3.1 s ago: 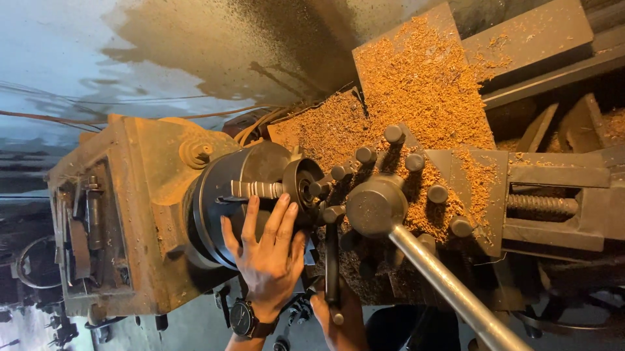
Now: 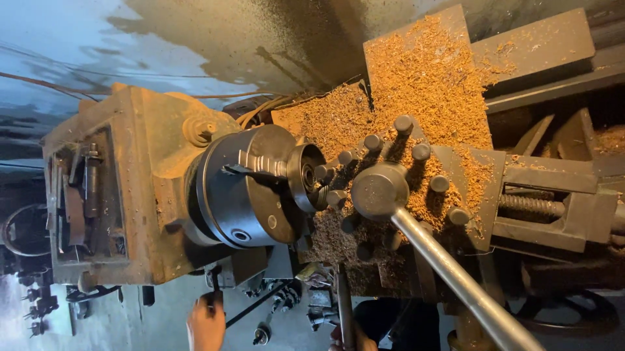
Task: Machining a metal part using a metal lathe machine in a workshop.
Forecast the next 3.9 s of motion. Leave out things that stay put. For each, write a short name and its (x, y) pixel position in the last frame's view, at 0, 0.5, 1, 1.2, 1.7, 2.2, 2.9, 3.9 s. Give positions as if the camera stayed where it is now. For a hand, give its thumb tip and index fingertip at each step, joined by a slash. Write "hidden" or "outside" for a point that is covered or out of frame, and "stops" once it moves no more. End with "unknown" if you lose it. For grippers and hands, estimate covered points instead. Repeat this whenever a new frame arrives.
round steel lathe chuck: (249, 187) (249, 187) (249, 187) (249, 187) (249, 187) (244, 193) (247, 200) (248, 192)
steel T-handle chuck key: hidden (347, 318) (346, 318) (346, 318) (345, 317) (344, 315) (331, 312) (309, 289)
round metal pulley workpiece: (308, 177) (308, 177) (308, 177) (308, 177) (308, 177) (306, 182) (308, 191) (308, 185)
left hand: (217, 293)/(207, 294) (226, 285)/(221, 284) (234, 298)/(225, 292) (271, 316)/(262, 304) (267, 282)/(255, 269) (280, 190)/(249, 145) (288, 239)/(245, 187) (303, 205)/(294, 165)

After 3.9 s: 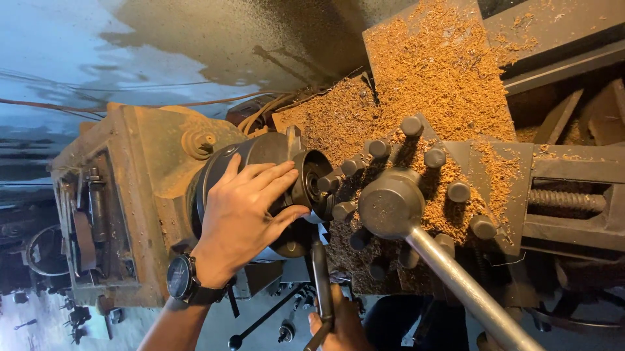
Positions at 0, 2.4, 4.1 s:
round steel lathe chuck: (254, 198) (231, 166) (252, 189)
steel T-handle chuck key: (323, 292) outside (615, 336)
left hand: (306, 213)/(293, 171) (244, 208)/(240, 209) (261, 192)/(251, 190)
right hand: (312, 313)/(320, 297) outside outside

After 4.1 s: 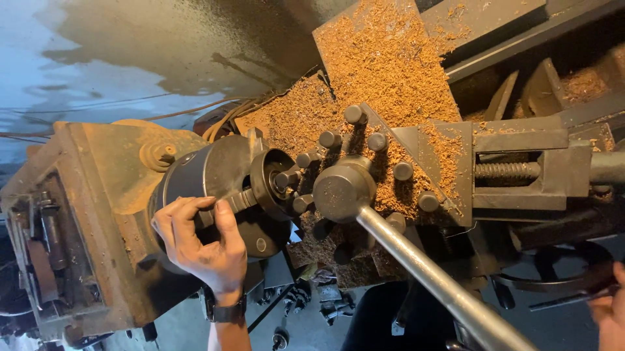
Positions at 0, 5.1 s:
round steel lathe chuck: (220, 200) (204, 221)
round metal pulley workpiece: (275, 184) (263, 200)
left hand: (222, 202)/(210, 202) (266, 238)/(238, 194)

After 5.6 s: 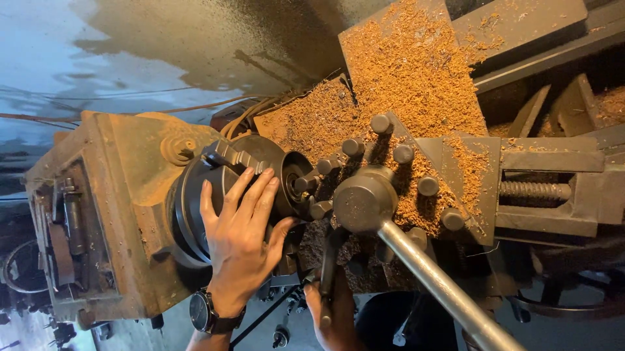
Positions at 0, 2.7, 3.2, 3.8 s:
steel T-handle chuck key: (329, 276) (334, 305) (315, 283) (311, 277)
left hand: (290, 223)/(275, 178) (265, 144)/(256, 117) (295, 211)/(288, 157) (296, 210)/(288, 157)
right hand: (308, 286)/(318, 279) (321, 329)/(327, 306) (306, 300)/(317, 290) (302, 295)/(306, 287)

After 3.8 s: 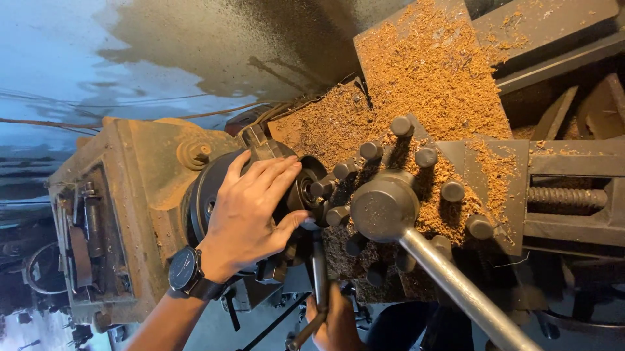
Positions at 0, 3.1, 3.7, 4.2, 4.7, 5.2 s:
steel T-handle chuck key: (320, 286) hidden hidden (362, 322) (356, 332) (354, 332)
left hand: (304, 218)/(296, 164) (234, 187)/(232, 188) (323, 289)/(313, 274) (252, 305)/(238, 301) (243, 310)/(235, 297) (237, 308)/(233, 296)

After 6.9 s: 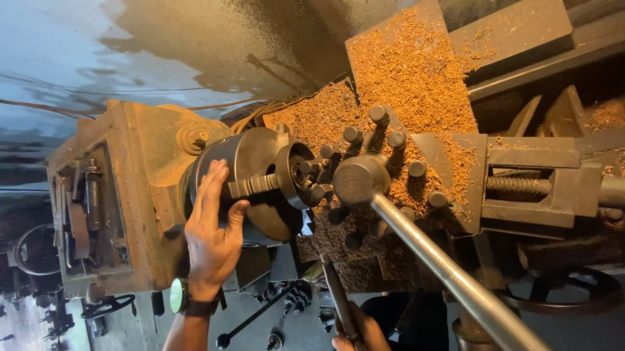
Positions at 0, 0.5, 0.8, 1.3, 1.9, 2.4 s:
steel T-handle chuck key: (340, 304) (328, 294) (322, 288) (312, 279) (307, 270) (306, 278)
left hand: (247, 198)/(226, 167) (228, 151)/(234, 135) (254, 153)/(249, 122) (293, 197)/(284, 155) stops

